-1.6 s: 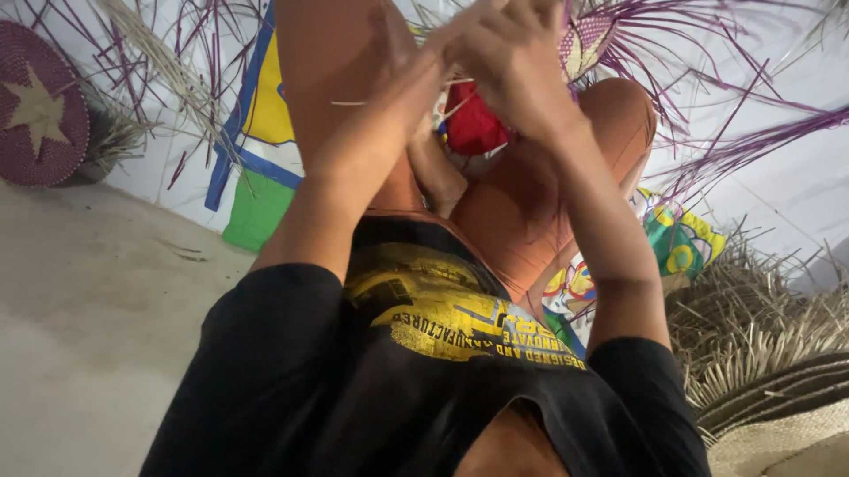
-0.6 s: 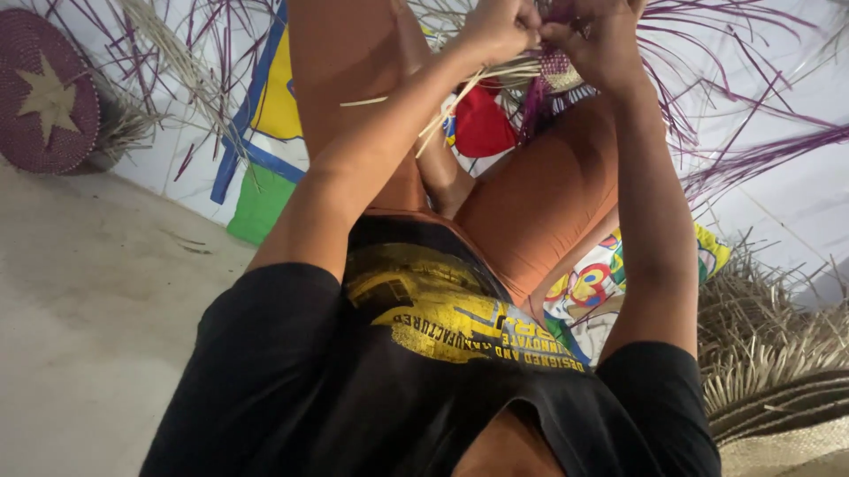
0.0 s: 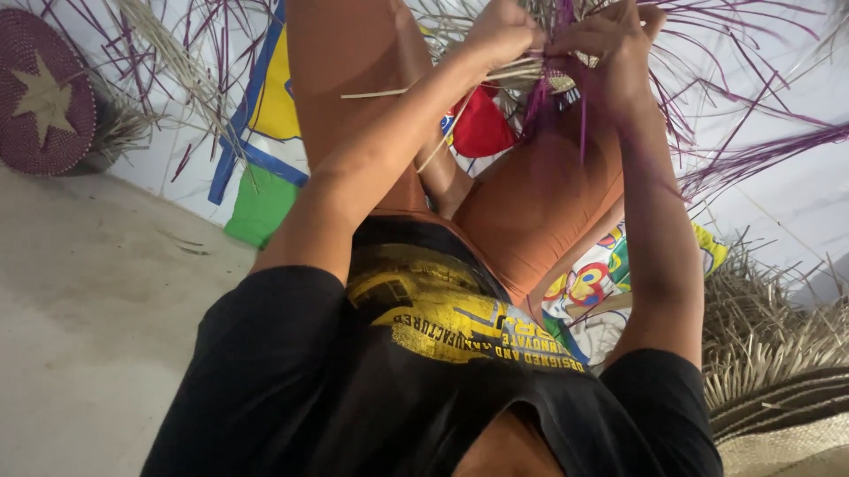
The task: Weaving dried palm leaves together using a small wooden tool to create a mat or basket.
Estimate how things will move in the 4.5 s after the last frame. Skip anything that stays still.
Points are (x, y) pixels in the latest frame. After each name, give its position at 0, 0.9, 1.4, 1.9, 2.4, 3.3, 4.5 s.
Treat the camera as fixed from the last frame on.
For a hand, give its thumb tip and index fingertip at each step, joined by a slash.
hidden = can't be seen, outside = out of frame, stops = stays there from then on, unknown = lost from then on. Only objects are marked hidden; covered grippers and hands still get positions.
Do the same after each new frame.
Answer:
purple and natural palm-leaf weaving with loose strands: (560, 64) (563, 57) (560, 59) (562, 58) (560, 56) (568, 50) (576, 54)
left hand: (538, 43)/(534, 52) (544, 35)/(544, 30) (542, 32)/(542, 35) (543, 36)/(543, 34) (546, 39)/(541, 33) (551, 31)/(544, 22) (560, 23)/(542, 31)
right hand: (548, 60)/(550, 48) (560, 33)/(567, 27) (551, 51)/(555, 38) (552, 39)/(563, 28) (555, 31)/(560, 20) (577, 5)/outside (573, 30)/(569, 14)

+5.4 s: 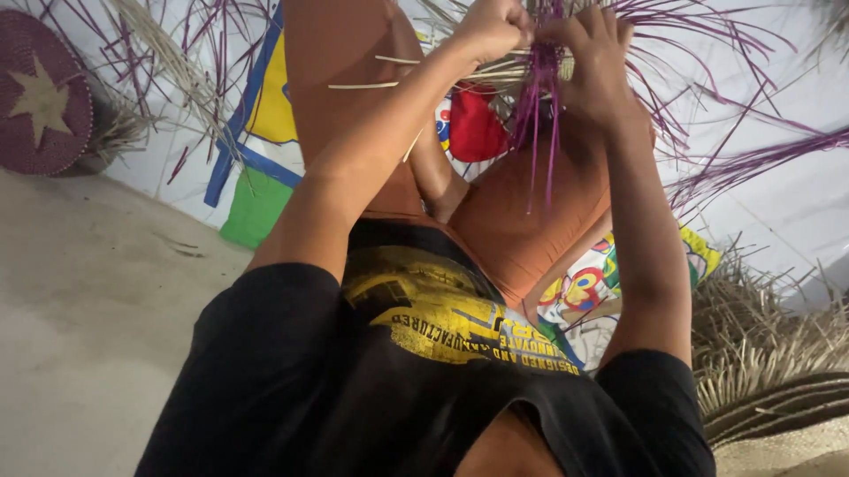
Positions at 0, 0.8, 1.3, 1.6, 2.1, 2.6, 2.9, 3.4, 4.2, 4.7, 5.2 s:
purple and natural palm-leaf weaving with loose strands: (552, 61) (547, 63) (547, 66) (545, 66) (553, 67) (556, 67) (551, 68) (554, 64) (553, 65) (584, 48) (557, 58)
left hand: (524, 42)/(527, 39) (527, 39)/(528, 33) (529, 41)/(529, 40) (527, 37)/(528, 38) (536, 43)/(533, 41) (541, 46)/(535, 42) (543, 49)/(537, 47) (542, 47)/(535, 43) (546, 40)/(538, 28) unknown
right hand: (539, 73)/(543, 35) (543, 36)/(547, 33) (548, 34)/(545, 32) (540, 48)/(545, 39) (545, 46)/(555, 32) (552, 40)/(562, 32) (556, 51)/(554, 44) (564, 25)/(576, 10) (561, 40)/(553, 27) (488, 48)/(484, 45) (582, 43)/(579, 17)

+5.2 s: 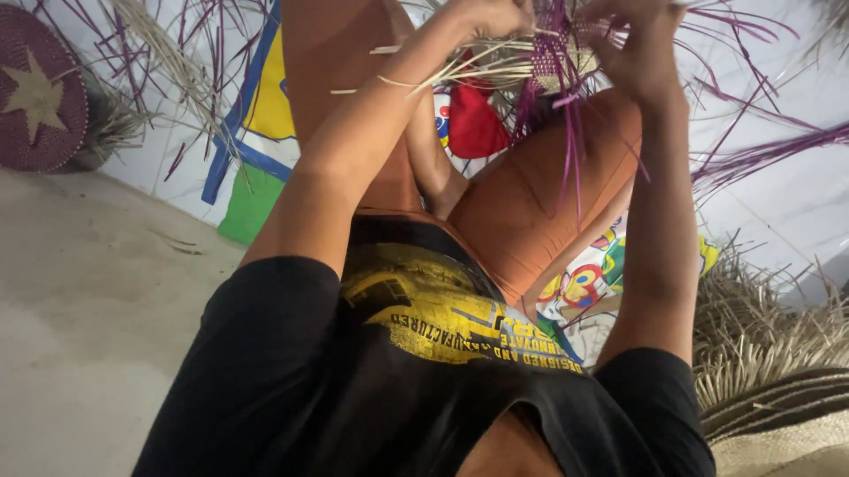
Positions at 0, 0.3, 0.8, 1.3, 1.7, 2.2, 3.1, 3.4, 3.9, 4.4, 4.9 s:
left hand: (521, 26)/(529, 35) (528, 30)/(531, 33) (529, 32)/(529, 35) (537, 30)/(530, 23) (534, 32)/(533, 29) (540, 30)/(537, 26) (546, 38)/(538, 42) (550, 39)/(548, 36) (554, 34)/(553, 20) (549, 31)/(542, 27) (541, 31)/(535, 34)
right hand: (585, 41)/(582, 14) (545, 38)/(548, 18) (547, 35)/(553, 24) (552, 24)/(555, 8) (552, 30)/(559, 6) (557, 26)/(562, 12) (567, 46)/(567, 38) (561, 38)/(575, 26) (570, 26)/(575, 18) (555, 42)/(572, 43) (556, 39)/(573, 43)

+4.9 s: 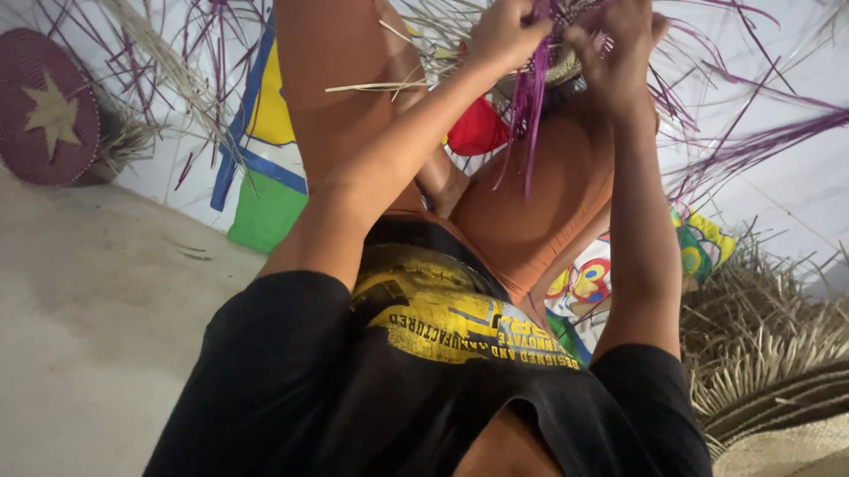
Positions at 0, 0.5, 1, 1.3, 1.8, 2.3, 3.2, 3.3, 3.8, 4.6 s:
left hand: (545, 27)/(539, 31) (556, 32)/(544, 9) (562, 17)/(542, 18) (540, 29)/(536, 25) (527, 23)/(530, 28) (529, 24)/(529, 25) (524, 31)/(531, 32) (528, 29)/(531, 29) (531, 24)/(534, 27) (544, 29)/(536, 28)
right hand: (559, 35)/(577, 39) (573, 35)/(564, 16) (520, 38)/(513, 28) (550, 10)/outside (565, 34)/(567, 43) (566, 44)/(562, 54) (546, 33)/(545, 25) (548, 26)/(551, 16) (546, 37)/(548, 26) (559, 18)/outside

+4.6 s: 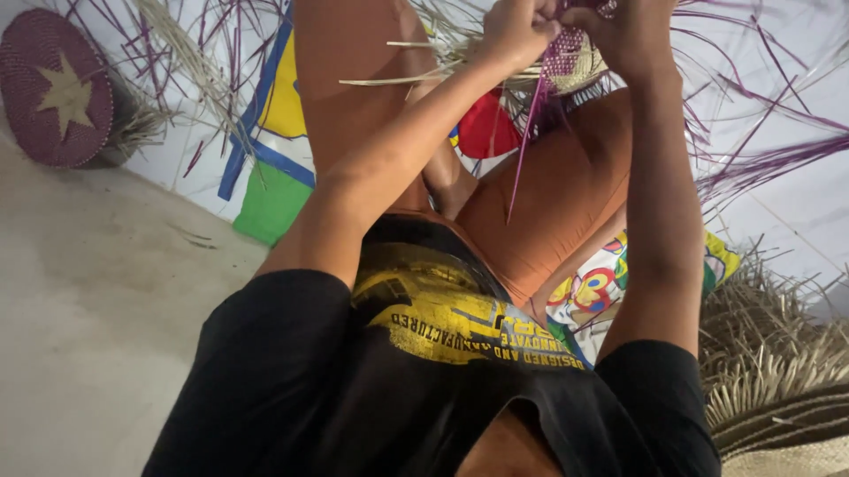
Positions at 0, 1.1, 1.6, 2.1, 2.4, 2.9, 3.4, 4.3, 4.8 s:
purple and natural palm-leaf weaving with loose strands: (570, 56) (570, 57) (571, 57) (572, 57) (570, 54) (571, 51) (570, 50) (602, 38) (570, 40)
left hand: (552, 30)/(544, 28) (561, 39)/(555, 30) (561, 29)/(553, 34) (560, 32)/(553, 23) (561, 28)/(551, 25) (561, 26)/(547, 26) (563, 30)/(555, 14) unknown
right hand: (568, 18)/outside (575, 29)/(582, 14) (580, 25)/(580, 22) (576, 15)/outside (571, 18)/(593, 3) (581, 11)/(596, 2) (587, 23)/(580, 12) (485, 36)/(476, 28) (600, 25)/outside

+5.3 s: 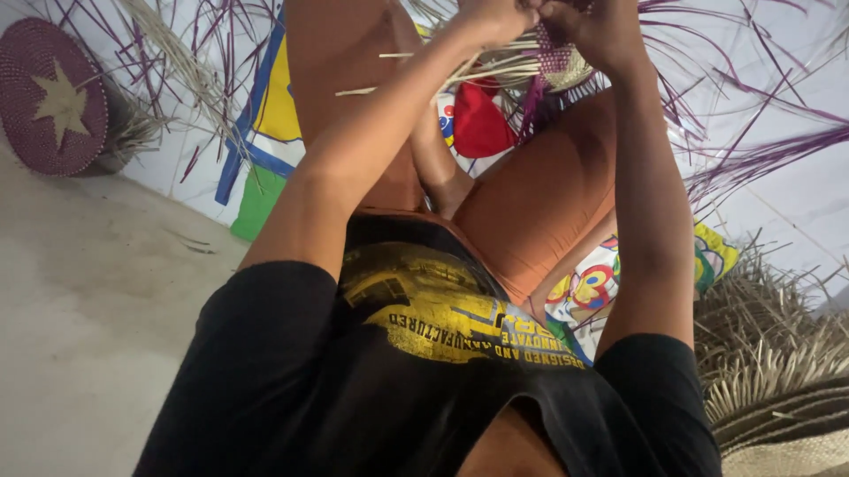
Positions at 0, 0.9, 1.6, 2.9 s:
right hand: (548, 13)/(552, 1) (548, 13)/(547, 3) (561, 20)/(561, 15) (557, 32)/(568, 15)

